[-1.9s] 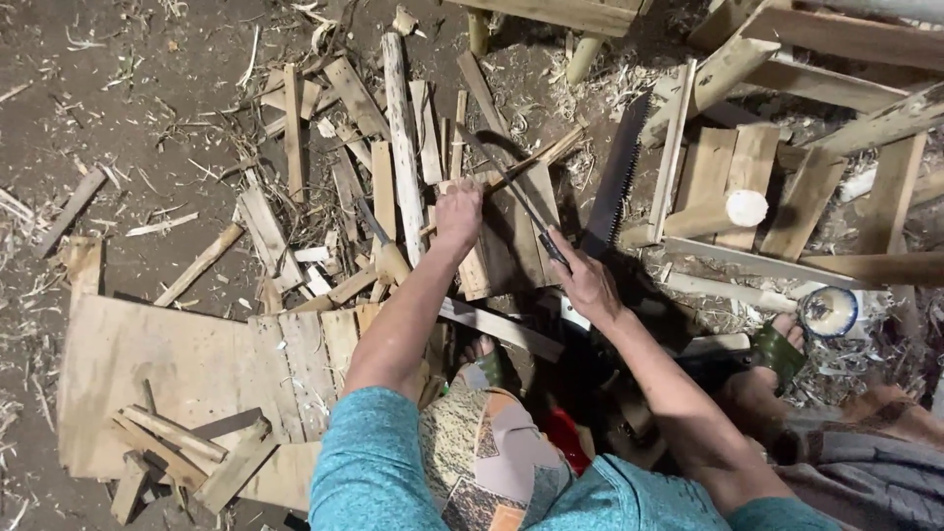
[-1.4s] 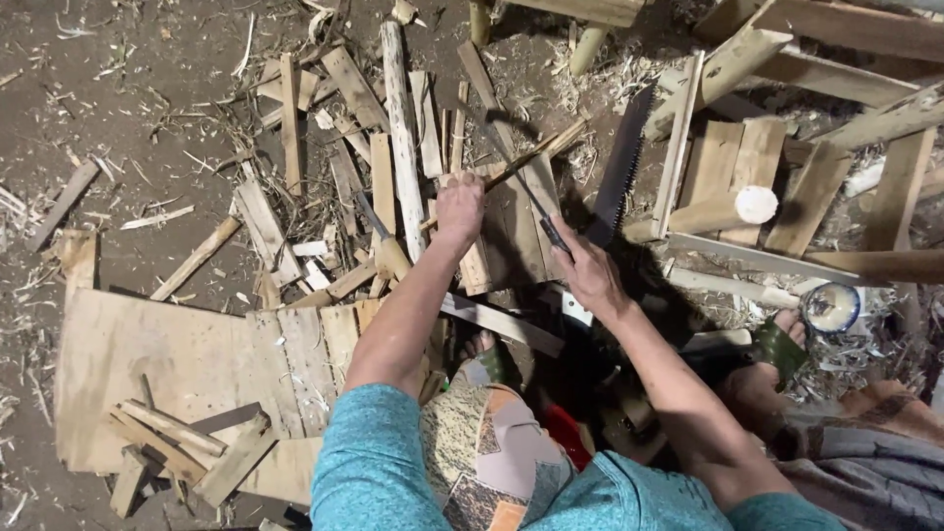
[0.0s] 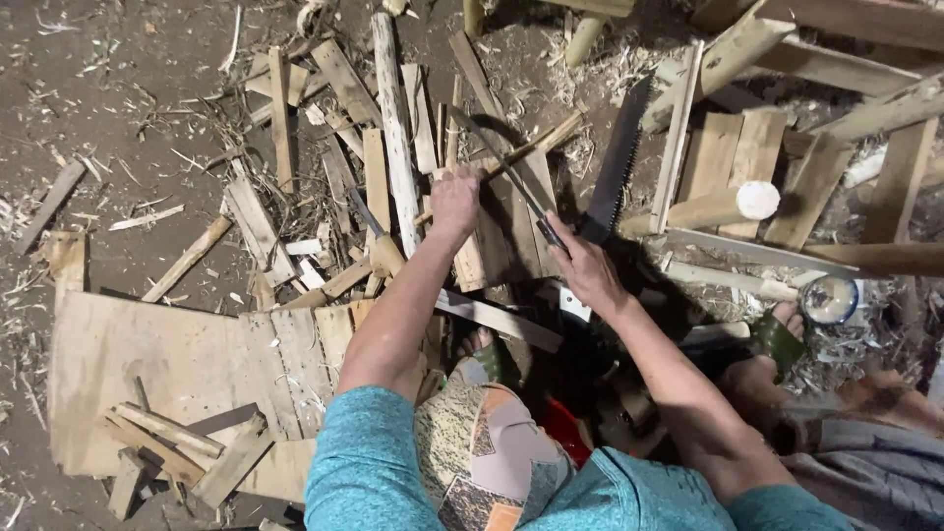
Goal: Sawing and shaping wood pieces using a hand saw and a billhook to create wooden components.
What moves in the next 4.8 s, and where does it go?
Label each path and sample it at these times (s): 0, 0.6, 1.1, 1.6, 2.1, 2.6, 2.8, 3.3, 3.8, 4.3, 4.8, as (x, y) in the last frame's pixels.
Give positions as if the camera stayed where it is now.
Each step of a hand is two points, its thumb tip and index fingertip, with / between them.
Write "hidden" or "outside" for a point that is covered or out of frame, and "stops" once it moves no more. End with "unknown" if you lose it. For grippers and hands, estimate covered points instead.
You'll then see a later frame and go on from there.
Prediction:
curved billhook: (522, 187) (527, 183) (530, 177) (540, 175) (536, 168) (538, 173) (539, 166) (572, 155) (589, 173) (647, 240) (680, 242)
yellowish wooden slat: (500, 167) (503, 170) (507, 167) (506, 168) (505, 163) (507, 164) (506, 159) (501, 168) (494, 202) (525, 279) (497, 238)
left hand: (471, 190)/(472, 187) (485, 194)/(472, 175) (484, 200)/(481, 183) (488, 190)/(487, 178) (482, 179)/(486, 180) (488, 173)/(491, 167) (486, 174)/(492, 165) (504, 193)/(500, 188) (492, 216)/(490, 206) (519, 295)/(519, 282) (491, 234)/(494, 234)
right hand: (552, 251)/(547, 214) (557, 247)/(553, 213) (557, 245)/(555, 210) (566, 246)/(564, 209) (562, 242)/(558, 203) (567, 242)/(564, 204) (564, 235)/(561, 194) (589, 234)/(597, 207) (607, 265)/(610, 231) (651, 337)/(661, 289) (676, 339)/(699, 285)

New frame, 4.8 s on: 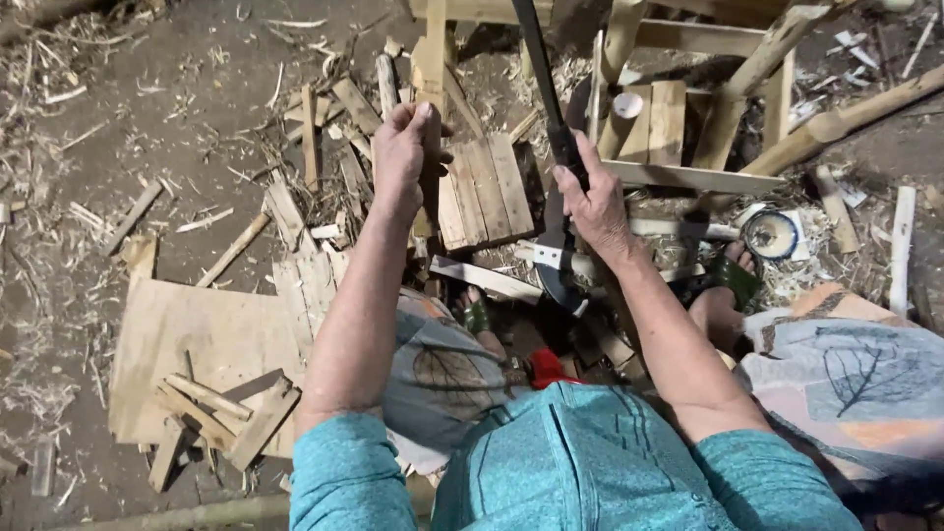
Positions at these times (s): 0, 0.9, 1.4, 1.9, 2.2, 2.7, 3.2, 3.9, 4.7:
curved billhook: (550, 106) (546, 200) (552, 198) (710, 168) (715, 185) (710, 182) (704, 195) stops
hand saw: (561, 199) (561, 199) (561, 199) (561, 199) (561, 199) (561, 199) (584, 179) (574, 174) (584, 176)
yellowish wooden slat: (431, 111) (408, 87) (421, 79) (423, 71) (432, 73) (450, 71) (466, 72) (487, 151) (484, 159)
left hand: (424, 103)/(430, 112) (404, 67)/(415, 83) (410, 64)/(420, 77) (416, 63)/(425, 77) (423, 63)/(433, 77) (448, 66)/(454, 81) (469, 94)/(474, 106) (488, 173)/(479, 172) (595, 271)/(594, 264)
right hand: (557, 169)/(567, 132) (583, 261)/(592, 236) (584, 247)/(597, 224) (689, 214)/(712, 201) (691, 230)/(724, 212) (656, 222)/(675, 204) (558, 293)/(573, 278) (582, 274)/(599, 239) (615, 226)/(621, 194)

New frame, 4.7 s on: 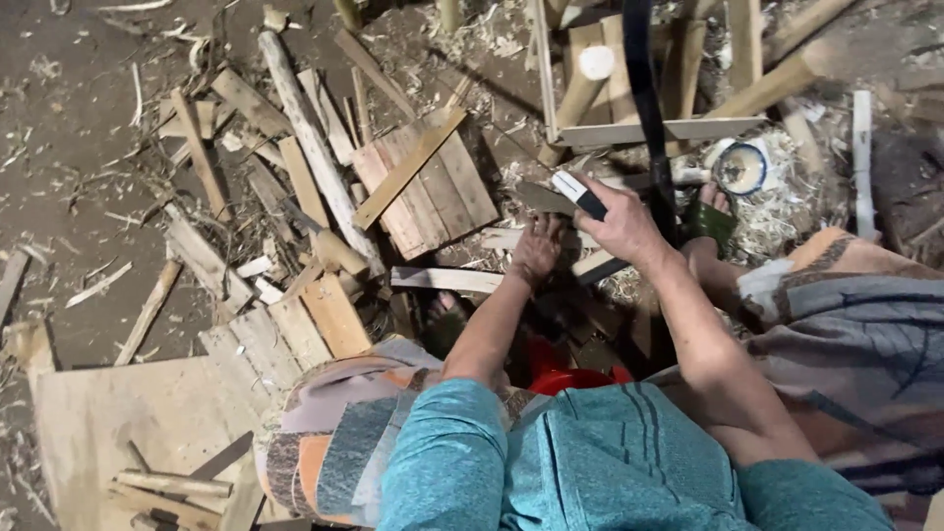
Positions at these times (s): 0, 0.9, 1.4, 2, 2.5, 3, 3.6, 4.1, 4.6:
hand saw: (524, 150) (506, 162) (503, 171) (473, 160) (474, 158) (475, 155) (479, 163) (477, 160) (449, 172)
yellowish wooden slat: (410, 165) (410, 165) (410, 165) (422, 150) (414, 127) stops
grey-brown wooden slat: (558, 204) (545, 223) (473, 218) (385, 213) (364, 196) stops
left hand: (556, 244)/(552, 234) (574, 232)/(575, 223) (572, 232)/(566, 229) (411, 201)/(399, 170) (397, 199)/(378, 168) (396, 195)/(369, 161) (406, 181)/(384, 154) (404, 181)/(383, 155) (395, 179)/(386, 168)
right hand: (575, 220)/(575, 181) (565, 233)/(563, 190) (562, 237)/(560, 192) (521, 233)/(522, 213) (513, 234)/(519, 212) (509, 225)/(516, 206) (508, 228)/(515, 206) (508, 227)/(514, 208) (496, 229)/(500, 204)

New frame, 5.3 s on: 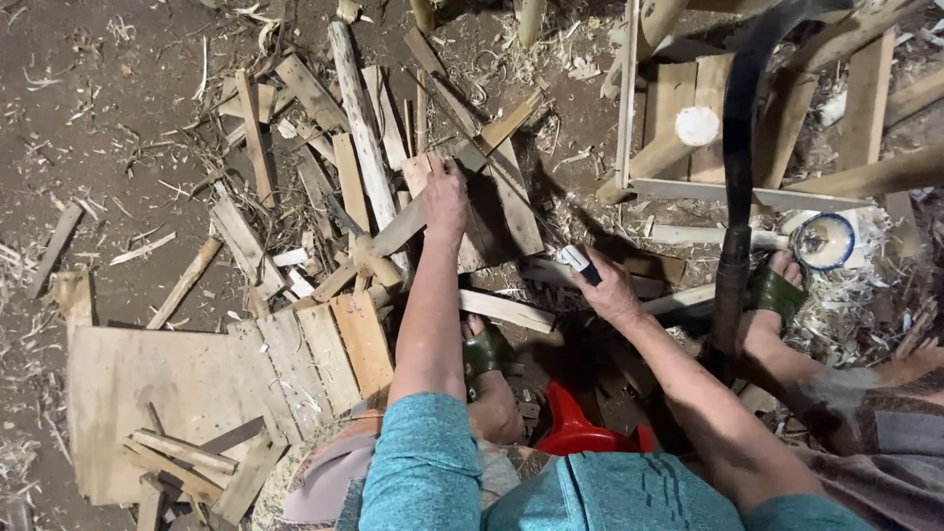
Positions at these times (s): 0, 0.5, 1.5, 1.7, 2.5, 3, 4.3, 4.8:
hand saw: (509, 187) (501, 176) (469, 146) (470, 152) (454, 129) (506, 171) (496, 163) (508, 189)
right hand: (572, 272)/(577, 246) (559, 258)/(567, 233) (529, 234)/(538, 207) (534, 240)/(539, 210) (514, 233)/(518, 204) (542, 240)/(548, 221) (560, 254)/(566, 228) (574, 275)/(578, 251)

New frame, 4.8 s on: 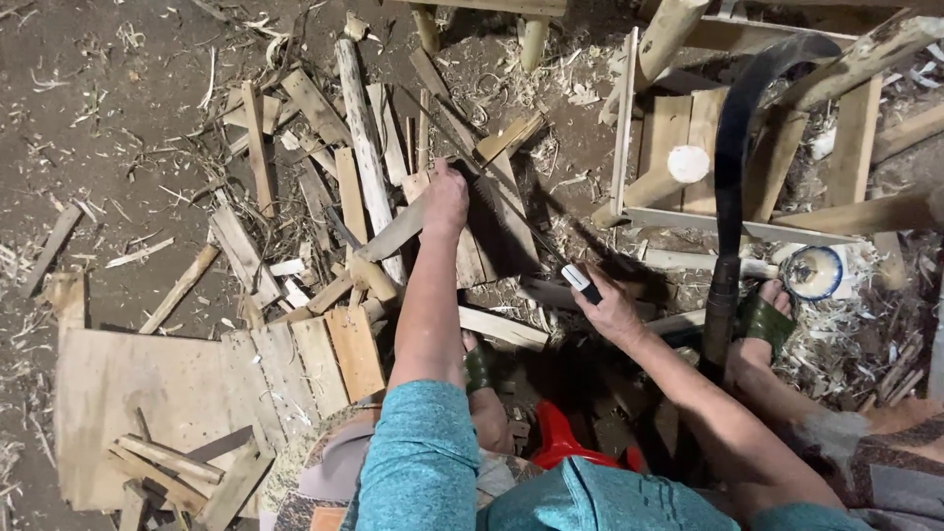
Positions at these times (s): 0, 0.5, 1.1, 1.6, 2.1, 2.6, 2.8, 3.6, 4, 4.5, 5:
hand saw: (509, 204) (522, 209) (483, 170) (518, 205) (521, 215) (505, 184) (516, 199) (464, 152) (512, 203) (455, 145) (518, 208)
left hand: (452, 183)/(449, 182) (447, 187)/(447, 181) (456, 201)/(449, 193) (450, 187)/(445, 180) stops
right hand: (571, 290)/(576, 266) (579, 290)/(591, 265) (533, 254)/(541, 230) (577, 285)/(585, 261) (573, 293)/(582, 271) (550, 257)/(559, 236) (567, 281)/(579, 264) (521, 230)/(526, 206) (570, 287)/(577, 267) (523, 228)/(526, 203) (573, 291)/(581, 271)

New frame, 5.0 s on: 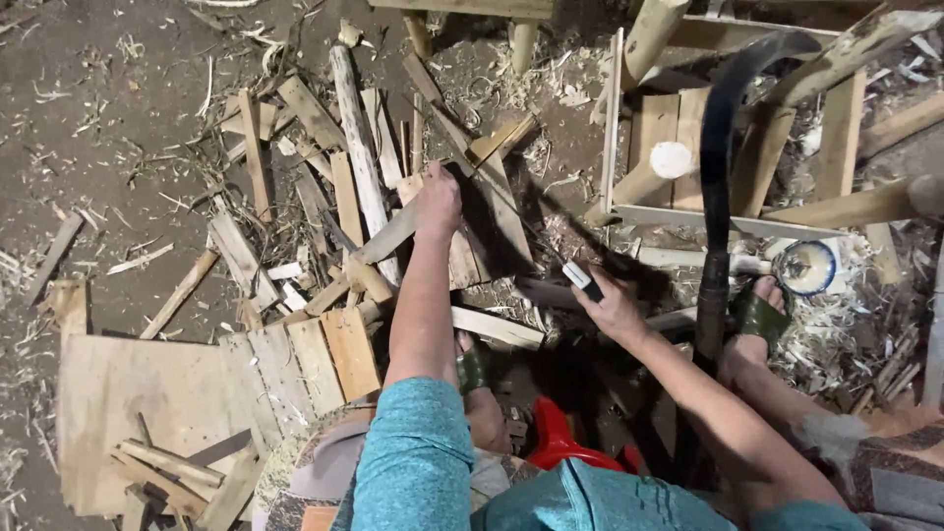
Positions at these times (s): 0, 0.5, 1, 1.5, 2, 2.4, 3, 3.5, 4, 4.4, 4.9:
hand saw: (513, 207) (504, 208) (492, 186) (481, 181) (502, 185) (517, 210) (500, 190) (505, 196) (490, 173) (497, 191) (498, 194)
right hand: (569, 288)/(578, 268) (557, 284)/(567, 262) (546, 267)/(556, 244) (539, 257)/(546, 237) (553, 264)/(558, 243) (580, 292)/(587, 270) (561, 274)/(567, 252) (560, 278)/(569, 260) (546, 262)/(555, 237) (552, 279)/(562, 254) (556, 278)/(566, 258)

